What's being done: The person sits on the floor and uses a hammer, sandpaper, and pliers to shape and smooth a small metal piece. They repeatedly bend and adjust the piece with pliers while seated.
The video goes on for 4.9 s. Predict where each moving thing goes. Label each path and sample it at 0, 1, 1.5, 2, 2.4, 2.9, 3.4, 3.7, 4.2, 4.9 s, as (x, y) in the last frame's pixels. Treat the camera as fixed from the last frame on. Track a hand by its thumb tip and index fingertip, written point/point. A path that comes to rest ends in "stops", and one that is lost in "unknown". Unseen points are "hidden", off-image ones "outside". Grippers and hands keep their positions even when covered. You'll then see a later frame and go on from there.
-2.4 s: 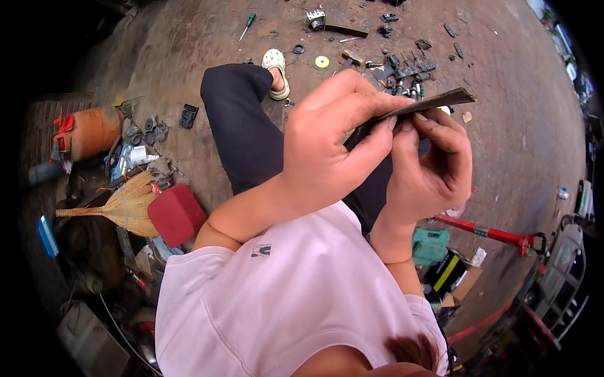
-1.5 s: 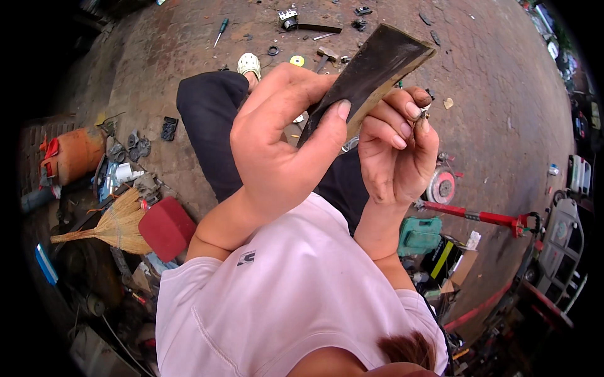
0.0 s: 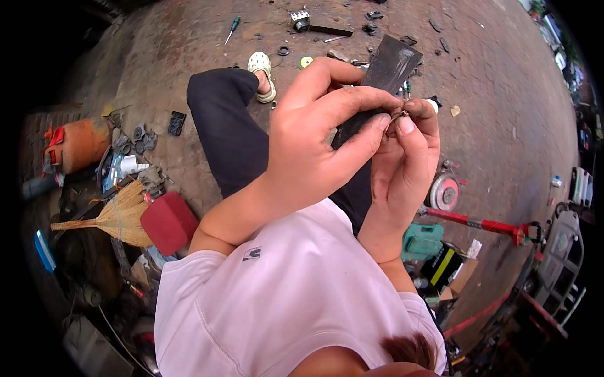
folded dark sandpaper: (379, 83) (384, 88) (298, 131) (249, 146) (199, 112) (208, 115) (232, 106) (243, 107) (262, 114) (285, 70)
small metal piece: (400, 114) (380, 114) (266, 125) (208, 142) (175, 132) (179, 132) (209, 124) (221, 124) (245, 111) hidden
left hand: (374, 119)/(385, 100) (361, 124)/(360, 109) (259, 136)/(259, 125) (206, 148)/(210, 142) (171, 141)/(162, 139) (179, 140)/(162, 135) (203, 138)/(191, 126) (211, 135)/(207, 125) (231, 124)/(231, 112) (257, 110)/(249, 105)
right hand: (403, 121)/(408, 106) (379, 122)/(391, 114) (271, 125)/(268, 111) (210, 139)/(205, 134) (184, 132)/(179, 119) (186, 138)/(185, 127) (213, 130)/(214, 123) (224, 133)/(225, 123) (243, 120)/(246, 107) (282, 95)/(282, 74)

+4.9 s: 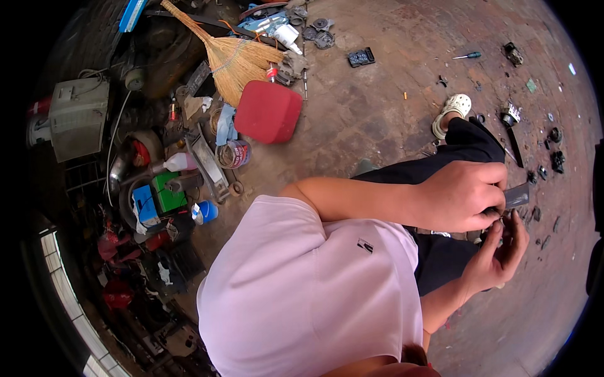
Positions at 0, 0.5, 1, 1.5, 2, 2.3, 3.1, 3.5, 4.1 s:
folded dark sandpaper: (510, 199) (485, 233) (477, 242) (446, 200) (422, 172) stops
small metal piece: hidden hidden hidden hidden hidden hidden hidden (491, 188) (492, 208)
yellow and green combination pliers: hidden hidden hidden (474, 216) (474, 216) (478, 214) (502, 211) (530, 240) (522, 277)
left hand: (489, 217)/(493, 210) (497, 228)/(501, 220) (496, 233)/(498, 227) (452, 183)/(452, 179) (508, 150)/(507, 147) (498, 158)/(500, 155) (505, 189)/(506, 186) (491, 186)/(490, 186) (492, 206)/(492, 202)
right hand: (500, 223)/(515, 215) (503, 234)/(511, 233) (496, 236)/(506, 234) (456, 210)/(459, 210) (429, 208)/(427, 211) (450, 216)/(454, 226) (472, 213)/(472, 209) (459, 240)/(463, 230) (445, 257)/(452, 249)

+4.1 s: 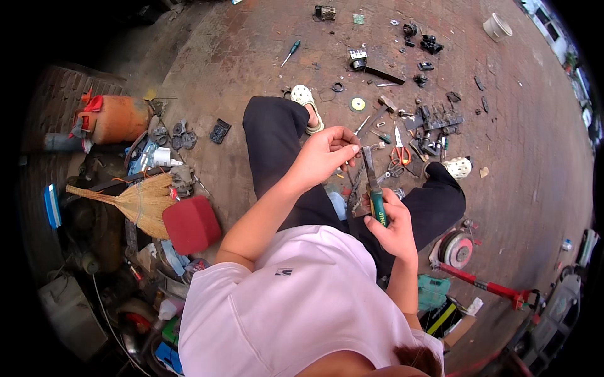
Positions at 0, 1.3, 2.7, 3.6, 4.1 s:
yellow and green combination pliers: (374, 187) (363, 196) (369, 185) (382, 177) (390, 178)
left hand: (357, 148)/(357, 145) (353, 139)/(351, 136) (349, 145)/(350, 135) (346, 154)/(343, 143) (345, 152)/(341, 148)
right hand: (368, 220)/(368, 209) (366, 219)/(367, 212) (359, 223)/(364, 219) (357, 226)/(356, 220) (361, 225)/(359, 221)

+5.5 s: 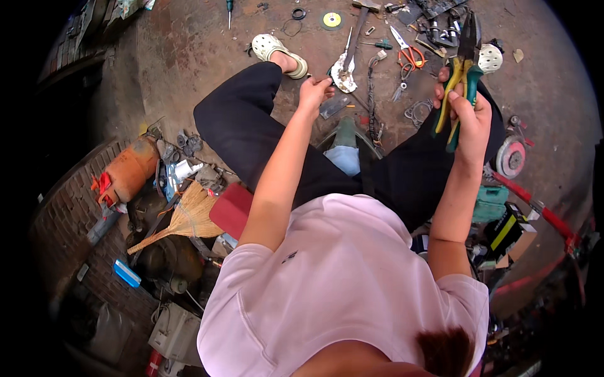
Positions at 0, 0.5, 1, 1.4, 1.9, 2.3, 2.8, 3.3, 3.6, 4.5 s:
yellow and green combination pliers: (464, 68) (469, 54) (456, 55) (451, 55) (454, 49) (449, 48) (418, 64) (408, 160) (415, 196) (445, 223)
green and black needle-nose pliers: hidden (326, 95) (334, 84) (323, 69) (323, 69) (326, 63) (320, 70) (294, 303) (254, 347) (277, 212)
left hand: (328, 83)/(327, 82) (333, 91)/(337, 95) (342, 91)/(341, 94) (333, 84)/(338, 85) (336, 83)/(337, 87) (331, 66)/(333, 71) (330, 80)/(331, 79) (318, 218)/(322, 214) (303, 242)/(311, 232) (341, 210)/(348, 190)
right hand: (452, 93)/(449, 102) (466, 70)/(463, 69) (450, 67)/(445, 66) (442, 67)/(439, 69) (447, 69)/(446, 71) (440, 67)/(436, 61) (410, 88)/(402, 73) (401, 198)/(407, 201) (398, 235)/(405, 232) (426, 260)/(452, 240)

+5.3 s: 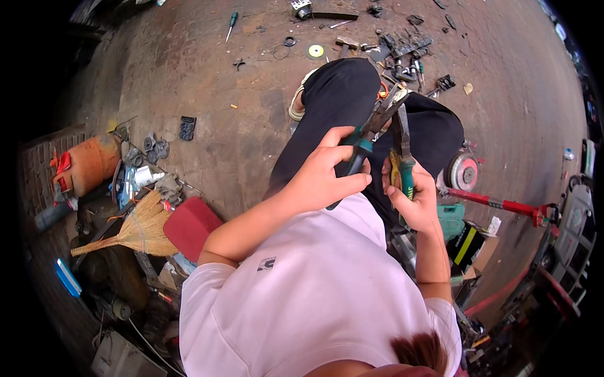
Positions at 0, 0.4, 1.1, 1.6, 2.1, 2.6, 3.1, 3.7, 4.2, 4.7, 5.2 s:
small metal piece: (401, 103) (434, 120) (418, 124) (402, 122) (402, 110) (404, 103) (405, 107) (406, 108) (405, 110) (406, 117) (398, 125)
yellow and green combination pliers: (404, 160) (427, 174) (420, 178) (410, 173) (402, 165) (400, 159) (402, 163) (404, 164) (405, 166) (405, 170) (409, 176)
green and black needle-nose pliers: (362, 141) (411, 157) (400, 164) (389, 171) (388, 161) (393, 158) (389, 157) (387, 158) (376, 157) (381, 163) (360, 154)
left hand: (362, 181)/(361, 171) (381, 188)/(378, 180) (363, 181)/(363, 170) (347, 185)/(351, 187) (358, 178)/(354, 174) (367, 175)/(364, 174) (361, 173)/(361, 170) (360, 174)/(359, 169) (351, 171)/(341, 164) (347, 174)/(343, 169) (321, 164)/(321, 156)
right hand: (391, 191)/(392, 189) (412, 200)/(414, 197) (412, 202)/(416, 201) (408, 193)/(415, 191) (392, 191)/(398, 189) (387, 187)/(389, 179) (387, 191)/(392, 191) (390, 192)/(393, 189) (391, 195)/(397, 195) (394, 194)/(402, 195) (399, 208)/(406, 206)

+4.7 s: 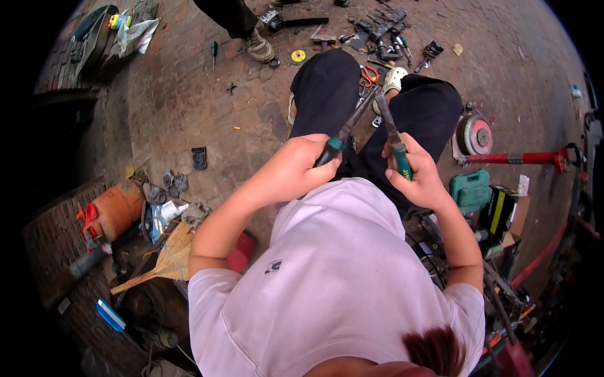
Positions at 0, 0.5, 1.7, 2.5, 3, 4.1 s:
small metal piece: (378, 92) (372, 103) (366, 113) (371, 110) (372, 110) (382, 104)
yellow and green combination pliers: (396, 146) (399, 150) (396, 156) (398, 159) (395, 157) (400, 157)
green and black needle-nose pliers: (336, 143) (317, 141) (310, 147) (313, 144) (316, 145) (329, 146)
left hand: (333, 164)/(330, 160) (306, 160)/(307, 154) (299, 166)/(297, 162) (301, 166)/(299, 168) (306, 165)/(304, 161) (318, 165)/(318, 164)
right hand: (391, 173)/(400, 173) (397, 186)/(406, 182) (397, 190)/(412, 184) (394, 187)/(410, 184) (391, 190)/(405, 187) (391, 188)/(405, 187)

